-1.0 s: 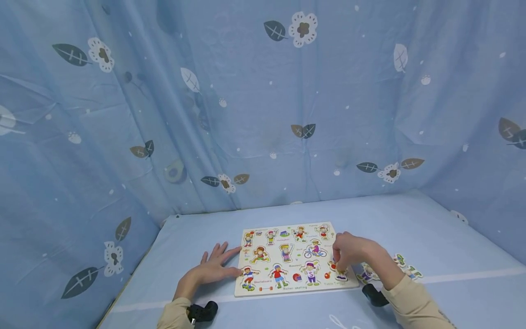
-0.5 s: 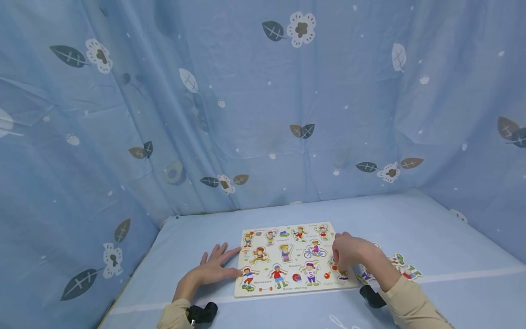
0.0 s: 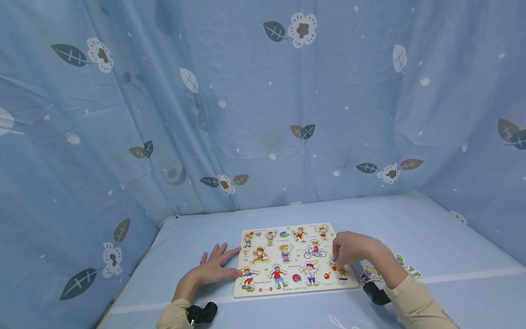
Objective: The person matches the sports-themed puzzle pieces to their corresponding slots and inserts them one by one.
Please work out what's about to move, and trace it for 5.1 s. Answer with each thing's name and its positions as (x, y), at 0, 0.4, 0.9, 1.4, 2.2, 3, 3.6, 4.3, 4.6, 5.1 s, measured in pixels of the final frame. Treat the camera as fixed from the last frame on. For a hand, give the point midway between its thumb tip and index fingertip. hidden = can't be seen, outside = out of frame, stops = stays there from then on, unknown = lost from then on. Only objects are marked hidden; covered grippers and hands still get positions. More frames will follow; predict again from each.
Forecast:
cyclist puzzle piece: hidden (371, 253) (371, 253) (371, 253) (365, 250) (358, 242) (349, 229) (322, 229) (313, 245) (313, 249)
right hand: (336, 264) (341, 249) (360, 239) (365, 248) (365, 249) (358, 243) (347, 232) (320, 231) (311, 239) (311, 250)

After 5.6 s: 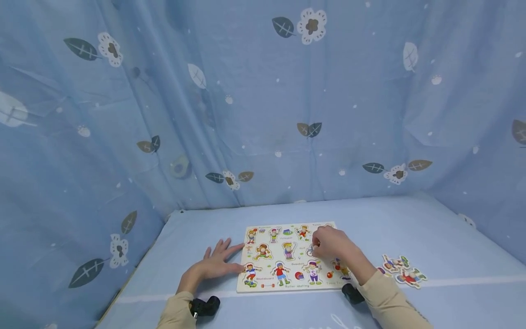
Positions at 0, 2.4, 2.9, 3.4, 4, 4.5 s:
purple baseball player puzzle piece: (381, 271) hidden (371, 273) (366, 264) (346, 254) (324, 263)

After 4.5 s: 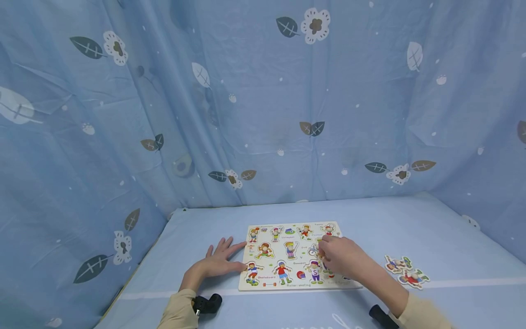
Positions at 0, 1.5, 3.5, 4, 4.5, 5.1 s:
purple baseball player puzzle piece: (326, 262) (316, 271) stops
skateboarder puzzle piece: (397, 265) (397, 265) (397, 265) hidden hidden (380, 244)
right hand: (321, 261) (312, 276) unknown

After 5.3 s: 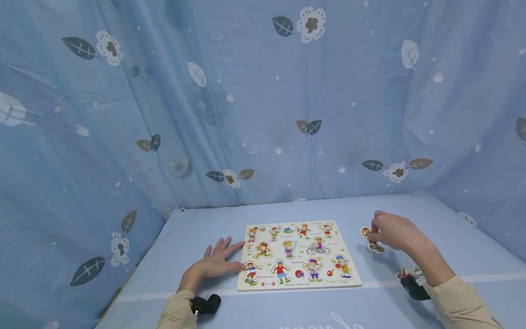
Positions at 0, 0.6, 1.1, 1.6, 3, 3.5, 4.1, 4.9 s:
skateboarder puzzle piece: (372, 239) (351, 242) (308, 247) (290, 255) (254, 272) stops
right hand: (369, 241) (349, 244) (309, 248) (289, 252) (253, 268) (245, 268) (256, 268) (333, 279)

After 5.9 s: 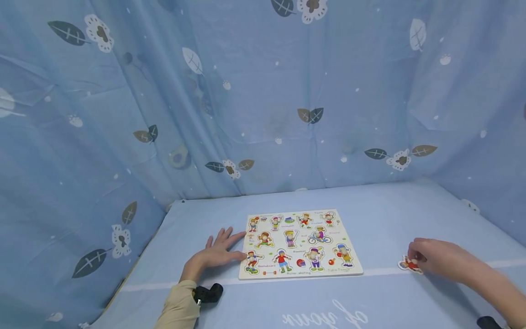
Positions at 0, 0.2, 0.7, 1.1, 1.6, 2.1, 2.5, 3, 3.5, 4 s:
red-shirted roller skater puzzle piece: (412, 265) (411, 264) (410, 264) (397, 257) (385, 254) (368, 250) (341, 247) (302, 245) (284, 256) hidden
right hand: (411, 264) (412, 263) (411, 264) (398, 262) (384, 258) (369, 256) (341, 249) (304, 247) (288, 257) unknown

